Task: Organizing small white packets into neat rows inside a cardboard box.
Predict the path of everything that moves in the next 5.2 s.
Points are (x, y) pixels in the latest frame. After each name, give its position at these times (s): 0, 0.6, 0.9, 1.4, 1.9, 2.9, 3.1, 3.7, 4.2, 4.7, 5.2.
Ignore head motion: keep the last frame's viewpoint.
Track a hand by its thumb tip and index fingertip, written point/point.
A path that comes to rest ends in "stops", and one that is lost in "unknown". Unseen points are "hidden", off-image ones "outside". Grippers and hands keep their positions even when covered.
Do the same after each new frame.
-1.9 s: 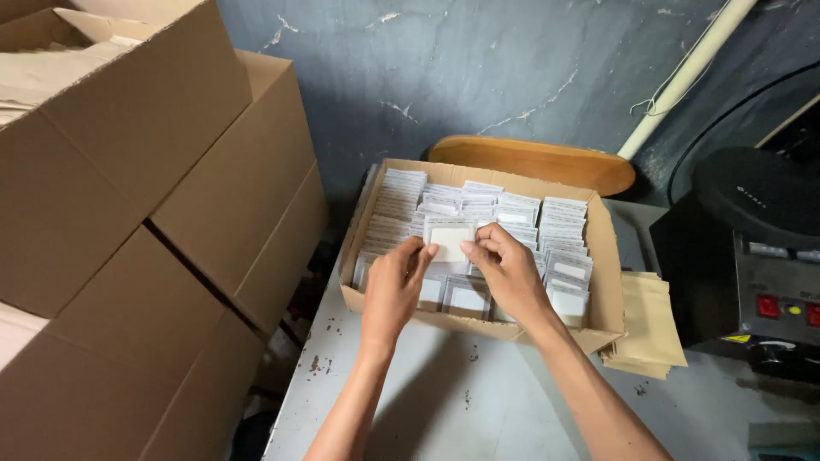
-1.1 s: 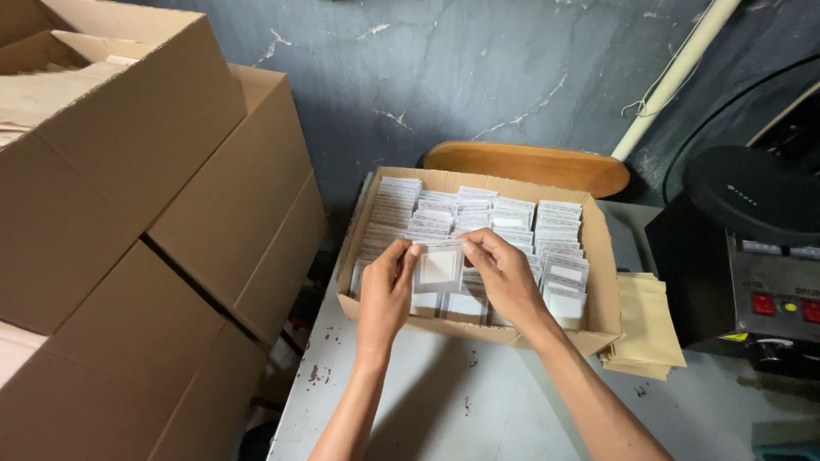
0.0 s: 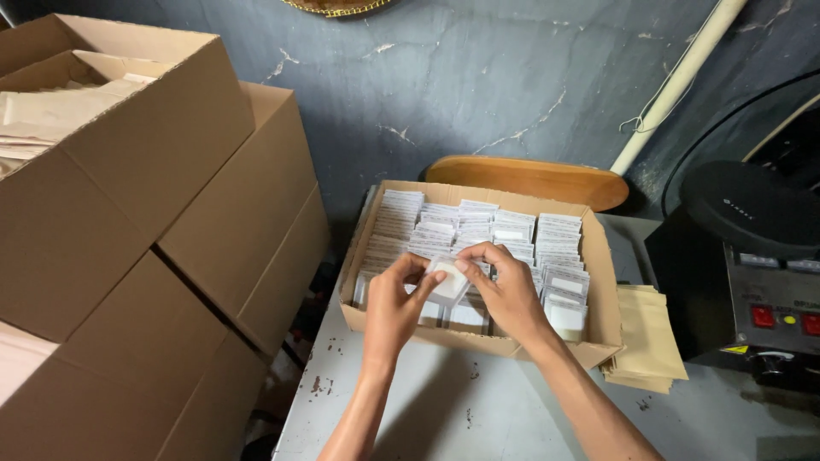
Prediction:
white packet in clear sleeve: (447, 279) (441, 262) (449, 257) (448, 258) (446, 248) (446, 281) (449, 290) (446, 280) (442, 274) (444, 268) (439, 262)
left hand: (448, 274)/(437, 276) (441, 266)/(435, 261) (449, 287)/(442, 274) (436, 270)/(432, 270) (444, 279)/(432, 261) (438, 267)/(438, 267) (443, 271)/(446, 271) (440, 277)/(429, 255) (434, 278)/(423, 260) (434, 294)/(426, 268) (422, 287)/(416, 262)
right hand: (460, 264)/(458, 259) (453, 265)/(457, 254) (456, 267)/(466, 271) (450, 281)/(457, 250) (458, 270)/(458, 232) (454, 273)/(459, 260) (453, 273)/(456, 265) (471, 255)/(462, 255) (455, 275)/(461, 273) (467, 260)/(469, 257) (443, 297)/(452, 252)

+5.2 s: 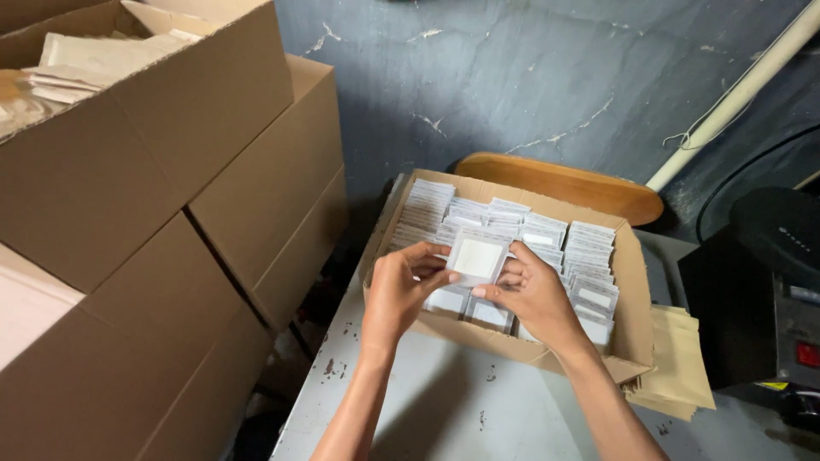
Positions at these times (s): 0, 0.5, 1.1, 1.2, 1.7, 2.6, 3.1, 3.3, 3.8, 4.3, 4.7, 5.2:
white packet in clear sleeve: (478, 257) (475, 261) (479, 263) (481, 262) (454, 276) (357, 350) stops
white packet in clear sleeve: hidden hidden hidden hidden hidden (400, 282) (400, 282) (400, 282) (400, 282) (400, 282) (414, 287) (473, 268)
left hand: (458, 281)/(453, 254) (446, 276)/(446, 261) (447, 276)/(455, 270) (449, 278)/(458, 271) (425, 283)/(426, 274) (318, 350)/(319, 334) (322, 352)/(327, 332) (319, 353)/(327, 333) (346, 308)/(357, 292) (388, 267)/(389, 264) (409, 288)/(405, 279) (479, 268)/(460, 233)
right hand: (473, 294)/(487, 249) (497, 270)/(494, 270) (491, 270)/(498, 262) (493, 270)/(499, 265) (482, 281)/(503, 254) (367, 372)/(376, 347) (355, 391)/(366, 346) (350, 394)/(366, 346) (430, 314)/(426, 309) (473, 292)/(468, 283) (472, 292)/(468, 275) (484, 278)/(487, 284)

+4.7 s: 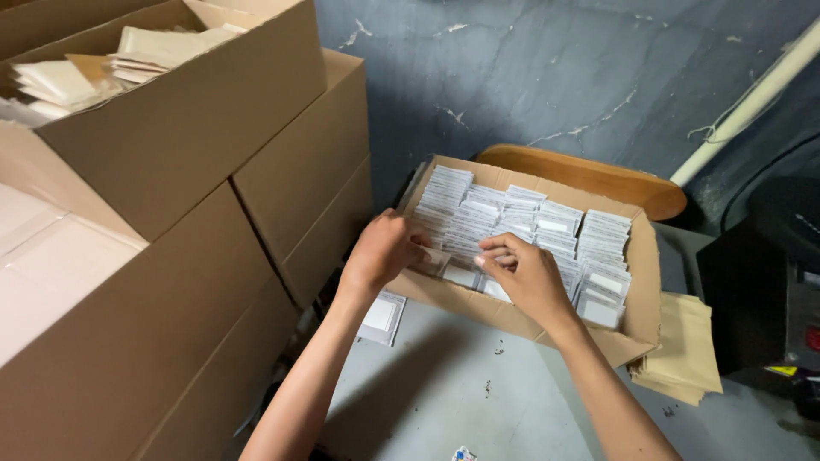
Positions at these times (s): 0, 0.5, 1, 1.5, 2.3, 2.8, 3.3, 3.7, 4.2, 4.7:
white packet in clear sleeve: (430, 259) (485, 241) (485, 257) (494, 247) (489, 226) (484, 234) (485, 254) (477, 259) (473, 250) (485, 240)
left hand: (425, 259)/(422, 250) (490, 238)/(474, 207) (479, 238)/(475, 247) (489, 255)/(473, 247) (480, 249)/(474, 229) (475, 245)/(467, 248) (479, 243)/(475, 230) (473, 247)/(468, 253) (457, 228)/(467, 240) (473, 242)/(467, 244)
right hand: (483, 262)/(480, 247) (495, 252)/(499, 258) (490, 237)/(484, 242) (511, 230)/(505, 235) (486, 245)/(490, 238) (480, 249)/(486, 244) (496, 247)/(497, 255) (489, 245)/(487, 252) (498, 237)/(491, 239) (497, 238)/(503, 244)

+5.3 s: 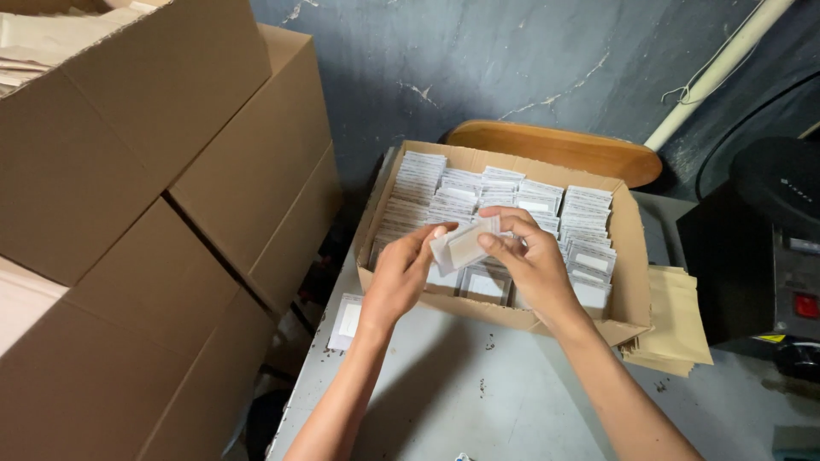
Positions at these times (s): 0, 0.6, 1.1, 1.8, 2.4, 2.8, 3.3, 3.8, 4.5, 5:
white packet in clear sleeve: (465, 245) (462, 239) (473, 226) (460, 225) (465, 227) (469, 235) (479, 224) (466, 237) (458, 241) (462, 257)
left hand: (441, 229)/(458, 229) (458, 240)/(454, 238) (463, 261)/(455, 250) (440, 228)/(436, 221) (459, 247)/(447, 225) (455, 242)/(455, 239) (460, 251)/(456, 246) (457, 243)/(451, 230) stops
right hand: (482, 239)/(480, 236) (488, 228)/(486, 231) (487, 232)/(486, 241) (466, 257)/(471, 243) (474, 237)/(475, 241) (479, 242)/(484, 247) (478, 230)/(482, 231) (456, 272)/(467, 243) (457, 267)/(468, 247) (470, 247)/(484, 263)

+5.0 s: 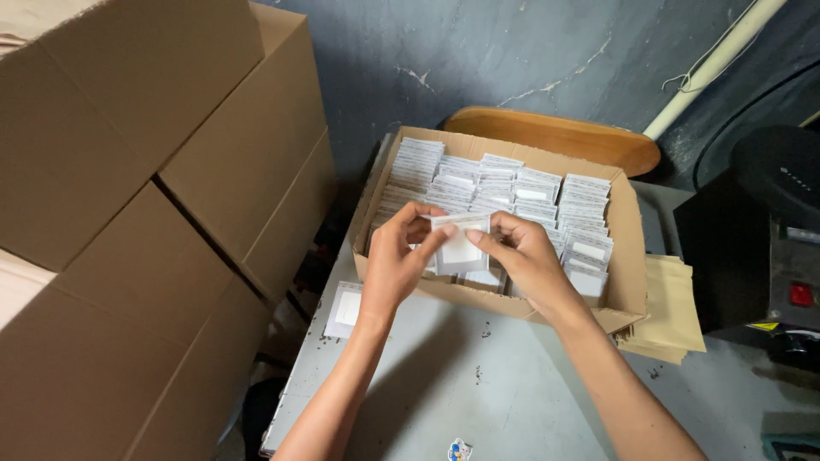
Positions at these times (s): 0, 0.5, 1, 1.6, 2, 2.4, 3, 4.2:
white packet in clear sleeve: (460, 245) (460, 251) (461, 252) (460, 243) (446, 243) (469, 258) (461, 231) (462, 216)
left hand: (455, 231)/(446, 218) (449, 227)/(448, 230) (448, 231)/(450, 240) (448, 229)/(450, 233) (433, 211)/(438, 213) (452, 220)/(446, 213) (459, 222)/(454, 223) (446, 238)/(434, 211)
right hand: (468, 234)/(482, 251) (472, 233)/(473, 233) (475, 226)/(467, 228) (484, 216)/(474, 213) (485, 237)/(479, 194) (473, 239)/(469, 228) (487, 220)/(491, 219) (455, 243)/(461, 238)

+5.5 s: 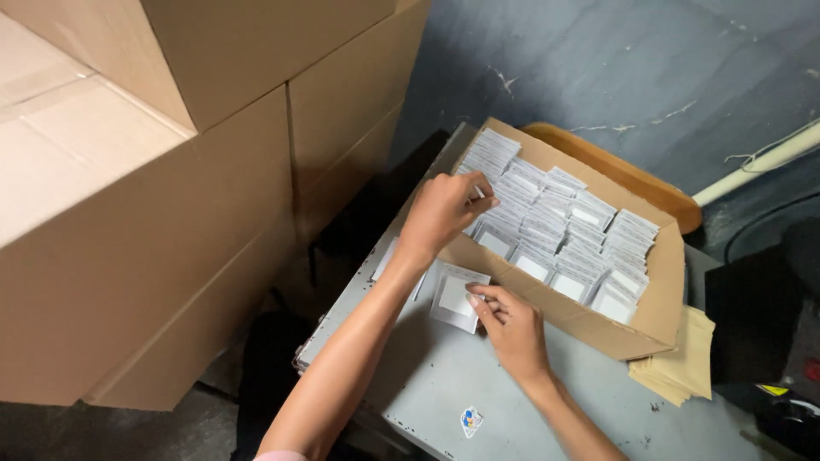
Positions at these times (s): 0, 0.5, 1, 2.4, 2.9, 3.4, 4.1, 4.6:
white packet in clear sleeve: hidden hidden hidden hidden (479, 210) (488, 215) (525, 230) (523, 224)
left hand: (492, 202)/(490, 198) (490, 205)/(485, 207) (493, 211)/(485, 207) (476, 197)/(490, 188) (466, 198)/(488, 189) (495, 170)/(497, 166) (523, 211)/(519, 206) (526, 203)/(515, 208)
right hand: (474, 299)/(471, 290) (445, 325)/(458, 292) (453, 315)/(459, 291) (529, 225)/(530, 212) (478, 229)/(481, 219) (504, 201)/(502, 195) (542, 213)/(534, 212) (547, 213)/(538, 216)

